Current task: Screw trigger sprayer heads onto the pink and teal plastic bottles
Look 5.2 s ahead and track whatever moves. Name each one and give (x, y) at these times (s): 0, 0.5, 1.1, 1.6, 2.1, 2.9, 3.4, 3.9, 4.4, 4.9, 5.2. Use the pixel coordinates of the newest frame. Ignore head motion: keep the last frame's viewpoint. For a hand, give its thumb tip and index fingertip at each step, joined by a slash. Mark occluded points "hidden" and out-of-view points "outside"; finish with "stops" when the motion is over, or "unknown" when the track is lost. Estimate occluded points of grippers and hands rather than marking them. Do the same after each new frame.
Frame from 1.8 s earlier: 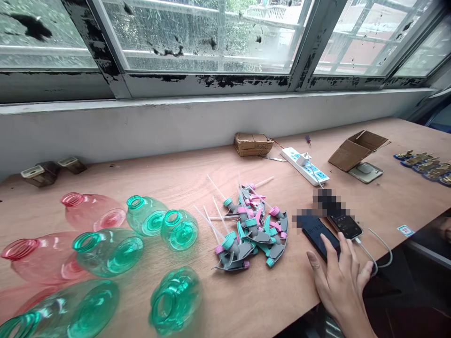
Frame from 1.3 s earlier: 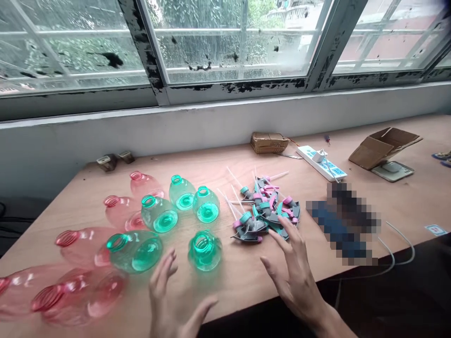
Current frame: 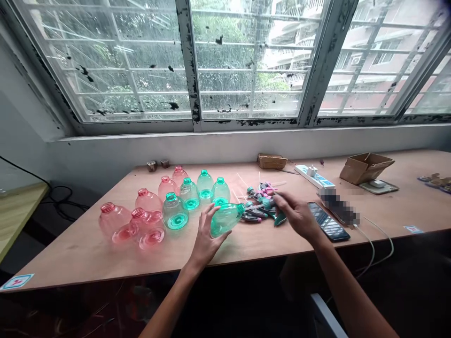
teal plastic bottle: (225, 219) (222, 219) (227, 223) (228, 223) (230, 226) stops
teal and grey trigger sprayer head: (276, 207) (252, 216) (262, 225) (262, 224) (264, 227) stops
left hand: (230, 229)/(221, 207) (218, 216)/(213, 206) (221, 220)/(212, 205) (227, 231)/(211, 205) (228, 233)/(220, 209) (228, 235)/(213, 208) (233, 235)/(220, 208) (231, 229)/(226, 212) (233, 233)/(224, 212) (231, 233)/(218, 208) (234, 239)/(219, 207)
right hand: (275, 198)/(268, 196) (249, 215)/(251, 212) (253, 223)/(253, 219) (253, 222)/(253, 220) (253, 227)/(252, 222) (253, 228)/(251, 224) (256, 226)/(254, 222) (256, 225)/(254, 221) (256, 227)/(253, 222) stops

